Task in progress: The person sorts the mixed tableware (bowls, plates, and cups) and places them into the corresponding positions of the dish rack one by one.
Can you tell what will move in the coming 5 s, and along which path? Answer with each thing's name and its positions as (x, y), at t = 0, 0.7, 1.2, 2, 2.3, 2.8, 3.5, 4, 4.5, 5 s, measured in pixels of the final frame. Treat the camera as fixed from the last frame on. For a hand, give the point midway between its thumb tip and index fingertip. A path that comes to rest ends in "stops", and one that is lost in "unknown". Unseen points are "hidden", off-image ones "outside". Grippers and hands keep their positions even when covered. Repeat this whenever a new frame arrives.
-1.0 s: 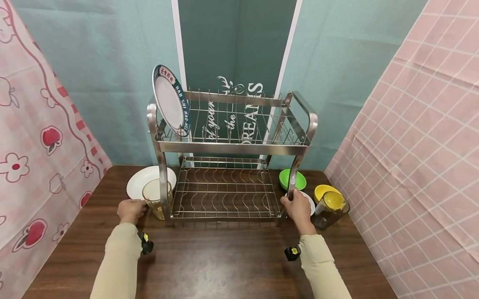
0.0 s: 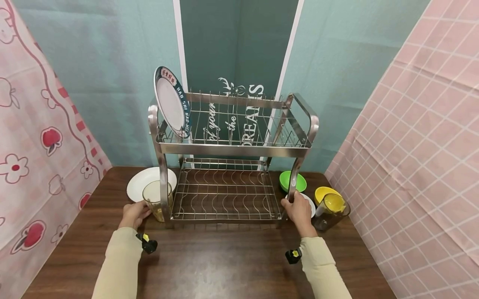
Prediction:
white deep plate with thin dark rim: (151, 184) (152, 184) (150, 184) (136, 174) (136, 172) (132, 173) (133, 167) (127, 167) (119, 163) (116, 158)
left hand: (148, 204) (147, 205) (146, 205) (129, 194) (130, 192) (125, 191) (127, 183) (117, 183) (106, 184) (100, 180)

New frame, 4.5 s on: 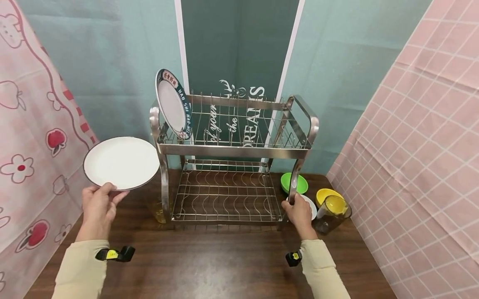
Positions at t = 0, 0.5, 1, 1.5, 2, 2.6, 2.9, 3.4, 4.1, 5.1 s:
white deep plate with thin dark rim: (121, 164) (118, 159) (110, 155) (106, 148) (99, 140) (88, 131) (85, 126) (79, 122) (92, 114) (126, 105)
left hand: (108, 185) (103, 181) (96, 177) (101, 171) (96, 167) (88, 162) (88, 160) (82, 156) (91, 148) (123, 140)

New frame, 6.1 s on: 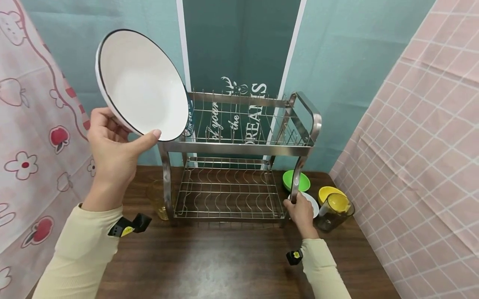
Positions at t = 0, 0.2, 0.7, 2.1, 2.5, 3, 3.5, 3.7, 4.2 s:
white deep plate with thin dark rim: (143, 86) (147, 84) (153, 80) (170, 77) (174, 79) (178, 84) (181, 87) (181, 89) (183, 92)
left hand: (144, 120) (148, 118) (159, 115) (173, 99) (176, 97) (180, 93) (184, 93) stops

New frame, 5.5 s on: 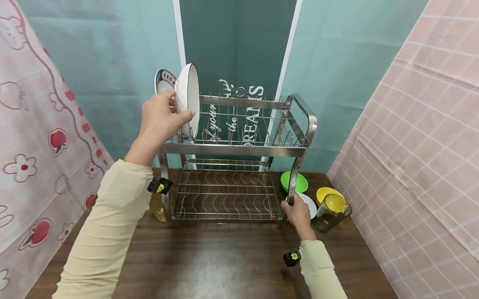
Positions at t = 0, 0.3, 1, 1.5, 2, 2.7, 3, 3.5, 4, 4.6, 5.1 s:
left hand: (189, 104) (189, 103) (174, 112) (163, 142) (156, 169) (156, 200) (159, 208) (165, 218) (173, 223) (178, 231) (177, 234)
right hand: (291, 205) (292, 204) (297, 206) (300, 214) (305, 222) (317, 230) (323, 230) (343, 226) (347, 217) (347, 211) (345, 210)

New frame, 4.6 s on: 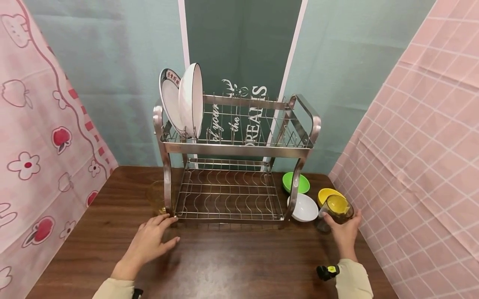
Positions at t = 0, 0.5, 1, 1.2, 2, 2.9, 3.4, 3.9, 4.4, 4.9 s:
smoky gray glass tumbler: (335, 213) (334, 214) (334, 214) (333, 215) (321, 216) (296, 218) (278, 217) (266, 215) (252, 211) (237, 212)
left hand: (180, 231) (179, 233) (182, 229) (185, 228) (197, 223) (207, 223) (214, 225) (223, 226) (231, 226) (234, 225)
right hand: (349, 213) (347, 211) (350, 212) (348, 212) (335, 213) (308, 213) (291, 211) (278, 210) (262, 206) (246, 208)

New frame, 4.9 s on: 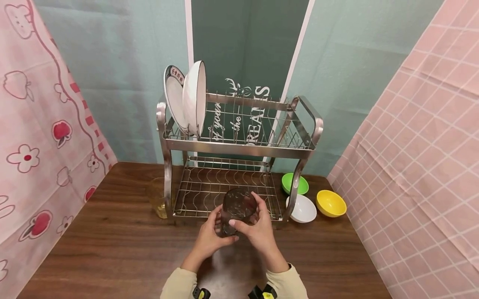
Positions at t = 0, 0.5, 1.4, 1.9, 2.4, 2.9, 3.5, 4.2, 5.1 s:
smoky gray glass tumbler: (237, 211) (232, 211) (226, 211) (225, 216) (228, 223) (232, 232) (232, 234) (233, 224) (246, 210)
left hand: (234, 224) (233, 224) (222, 221) (217, 223) (220, 229) (225, 237) (225, 237) (212, 225) (178, 212)
right hand: (246, 207) (241, 207) (251, 212) (251, 219) (247, 227) (240, 234) (239, 236) (246, 229) (254, 219)

